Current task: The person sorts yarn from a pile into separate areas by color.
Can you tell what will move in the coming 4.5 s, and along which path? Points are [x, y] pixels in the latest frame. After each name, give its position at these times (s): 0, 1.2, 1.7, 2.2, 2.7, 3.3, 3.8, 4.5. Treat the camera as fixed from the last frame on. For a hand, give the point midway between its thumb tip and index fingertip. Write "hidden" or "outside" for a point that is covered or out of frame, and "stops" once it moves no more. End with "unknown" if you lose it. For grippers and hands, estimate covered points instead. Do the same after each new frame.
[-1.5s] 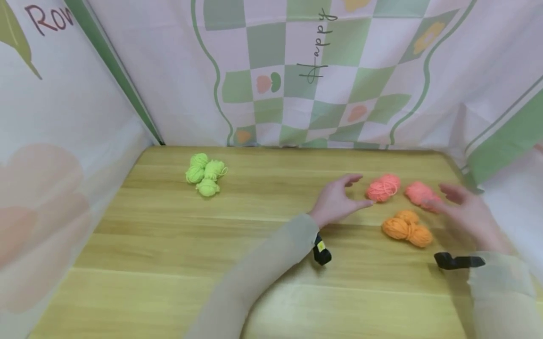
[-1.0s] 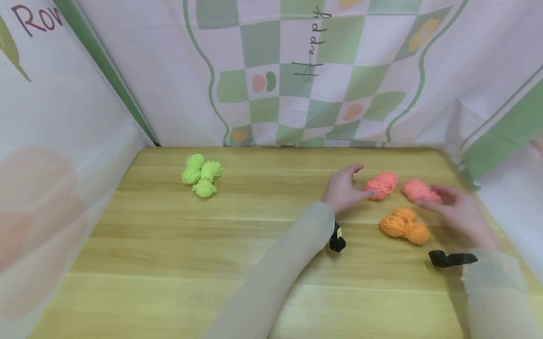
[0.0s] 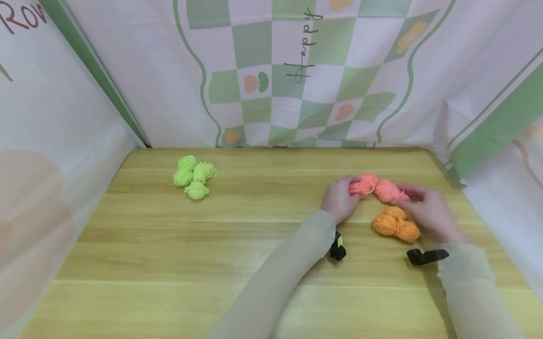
coral pink yarn bundle: [363, 186] [305, 157] [270, 150] [252, 154] [248, 160] stops
left hand: [372, 186] [315, 160] [282, 152] [263, 156] [258, 161] [260, 164] stops

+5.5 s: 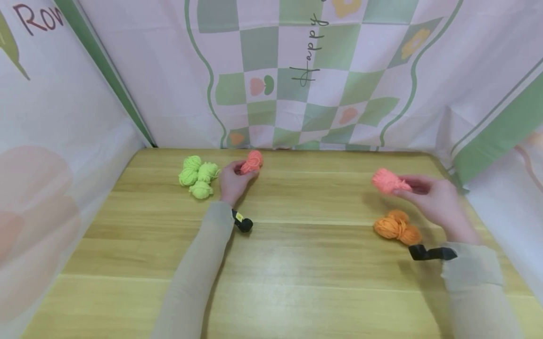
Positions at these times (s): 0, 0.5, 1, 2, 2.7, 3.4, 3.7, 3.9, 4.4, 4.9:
coral pink yarn bundle: [389, 183] [372, 178] [346, 187] [310, 194] [285, 173] [271, 166] stops
right hand: [408, 184] [390, 180] [362, 188] [325, 194] [300, 172] [285, 165] [281, 166] [283, 166] [298, 163] [318, 167]

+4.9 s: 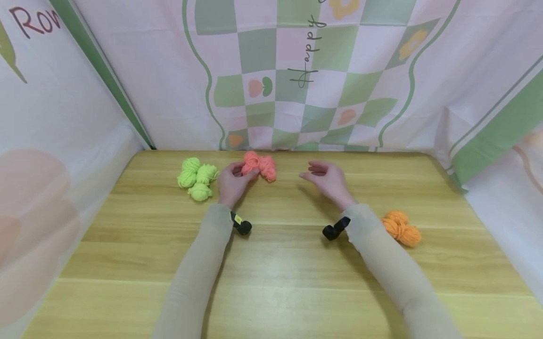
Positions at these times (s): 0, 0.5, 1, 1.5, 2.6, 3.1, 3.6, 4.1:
left hand: [263, 167] [263, 167] [261, 166] [263, 160] [357, 199] [392, 222] [403, 226] [400, 227]
right hand: [316, 168] [338, 170] [370, 178] [403, 191] [416, 206] [414, 209] [411, 209] [409, 210]

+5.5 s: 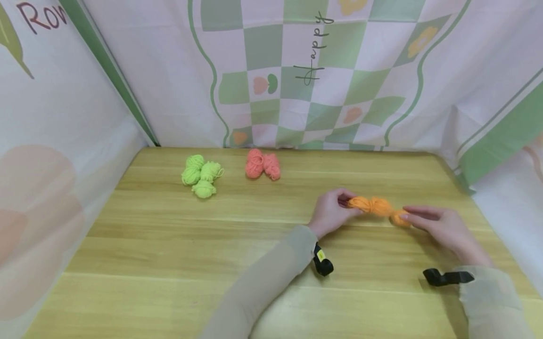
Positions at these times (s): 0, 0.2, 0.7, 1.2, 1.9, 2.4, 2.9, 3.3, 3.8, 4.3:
large orange yarn bundle: [370, 205] [360, 200] [338, 176] [319, 160] [326, 167] stops
small orange yarn ball: [400, 218] [400, 218] [400, 218] [400, 218] [401, 218] [401, 218] [385, 198] [374, 185] [356, 167] [343, 169]
left hand: [372, 205] [363, 200] [343, 178] [326, 164] [335, 172] stops
right hand: [416, 211] [416, 211] [416, 211] [417, 211] [416, 211] [413, 215] [396, 195] [385, 182] [366, 166] [355, 165]

